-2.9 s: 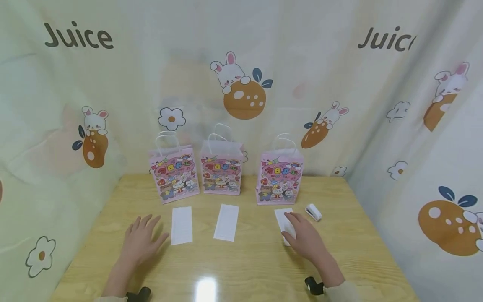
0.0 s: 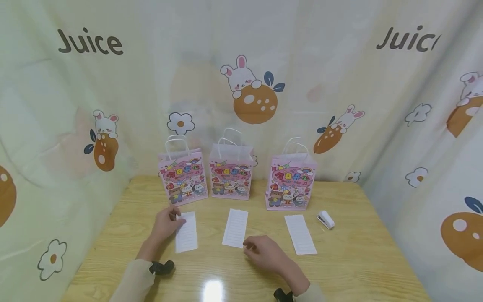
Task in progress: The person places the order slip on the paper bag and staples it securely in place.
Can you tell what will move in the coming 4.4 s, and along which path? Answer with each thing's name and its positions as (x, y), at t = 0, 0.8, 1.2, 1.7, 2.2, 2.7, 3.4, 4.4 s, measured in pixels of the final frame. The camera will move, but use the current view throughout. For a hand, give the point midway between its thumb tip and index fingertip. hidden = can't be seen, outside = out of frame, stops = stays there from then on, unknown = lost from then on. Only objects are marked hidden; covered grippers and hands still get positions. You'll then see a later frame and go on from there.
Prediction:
white order slip: (186, 232) (188, 206) (183, 189) (181, 177) (183, 173) (182, 176) (184, 179) (181, 189)
pink cartoon paper bag: (183, 178) (183, 178) (183, 178) (183, 178) (184, 178) (186, 181) (185, 185) (182, 195)
left hand: (192, 215) (186, 193) (184, 176) (182, 164) (184, 162) (185, 162) (184, 164) (182, 175)
right hand: (251, 245) (247, 237) (245, 238) (247, 240) (252, 243) (254, 244) (281, 228) (330, 213)

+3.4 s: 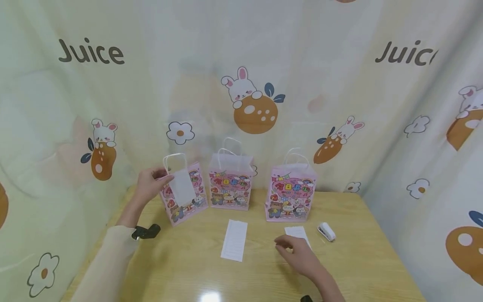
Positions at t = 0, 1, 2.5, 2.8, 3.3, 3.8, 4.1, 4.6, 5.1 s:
white order slip: (182, 188) (179, 198) (182, 201) (182, 202) (183, 202) (184, 204) (183, 205) stops
pink cartoon paper bag: (183, 195) (180, 205) (184, 207) (184, 207) (184, 208) (185, 208) (185, 209) stops
small white stapler: (326, 232) (327, 231) (281, 212) (258, 214) (215, 199) (190, 184) (181, 183) stops
left hand: (182, 173) (180, 184) (183, 187) (184, 188) (184, 189) (185, 189) (184, 189) (186, 188) (190, 188)
right hand: (281, 240) (331, 224) (280, 209) (258, 212) (218, 199) (195, 185) (187, 184) stops

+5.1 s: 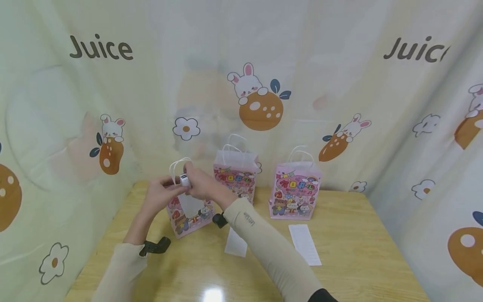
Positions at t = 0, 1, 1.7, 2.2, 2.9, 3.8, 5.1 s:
right hand: (194, 182) (196, 191) (192, 190) (186, 189) (194, 185) (191, 177) (196, 186)

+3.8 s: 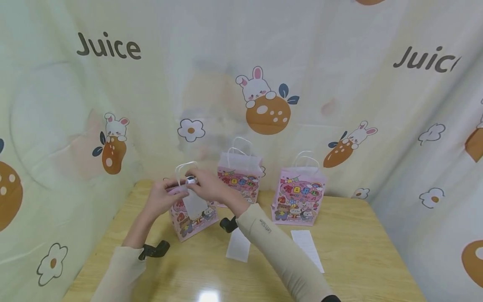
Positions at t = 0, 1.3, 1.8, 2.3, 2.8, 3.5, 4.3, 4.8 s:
white order slip: (194, 203) (196, 206) (195, 207) (195, 207) (196, 207) (196, 206) (198, 202) (193, 191)
pink cartoon paper bag: (192, 211) (195, 208) (196, 211) (196, 212) (195, 211) (196, 213) (196, 211) (192, 198)
small white stapler: (191, 180) (190, 187) (191, 184) (191, 185) (195, 184) (196, 185) (221, 187) (258, 197)
right hand: (196, 180) (200, 188) (198, 191) (201, 192) (200, 186) (204, 183) (232, 180) (263, 196)

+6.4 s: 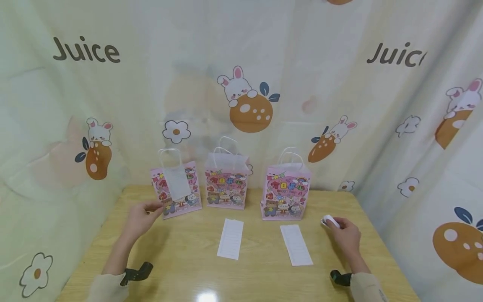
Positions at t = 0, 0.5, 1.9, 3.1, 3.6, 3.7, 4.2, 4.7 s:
pink cartoon paper bag: (226, 184) (226, 184) (226, 184) (226, 184) (226, 184) (226, 184) (226, 185) (227, 194)
left hand: (174, 205) (201, 229) (235, 217) (238, 220) (236, 222) (235, 222) (234, 222) (228, 221)
right hand: (335, 217) (334, 221) (311, 217) (258, 195) (257, 173) (255, 172) (253, 171) (254, 179)

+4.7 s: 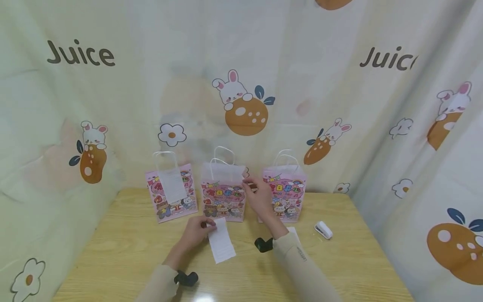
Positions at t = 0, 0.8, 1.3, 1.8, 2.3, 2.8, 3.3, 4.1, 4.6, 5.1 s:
white order slip: (220, 241) (217, 210) (225, 210) (228, 210) (226, 205) (225, 206) stops
pink cartoon paper bag: (223, 196) (224, 202) (223, 205) (224, 206) (224, 208) stops
left hand: (225, 223) (221, 199) (227, 196) (228, 198) (217, 189) (222, 188) stops
right hand: (250, 181) (251, 189) (244, 189) (245, 184) (244, 182) (241, 186) (240, 187) (314, 205) (330, 224) (330, 224)

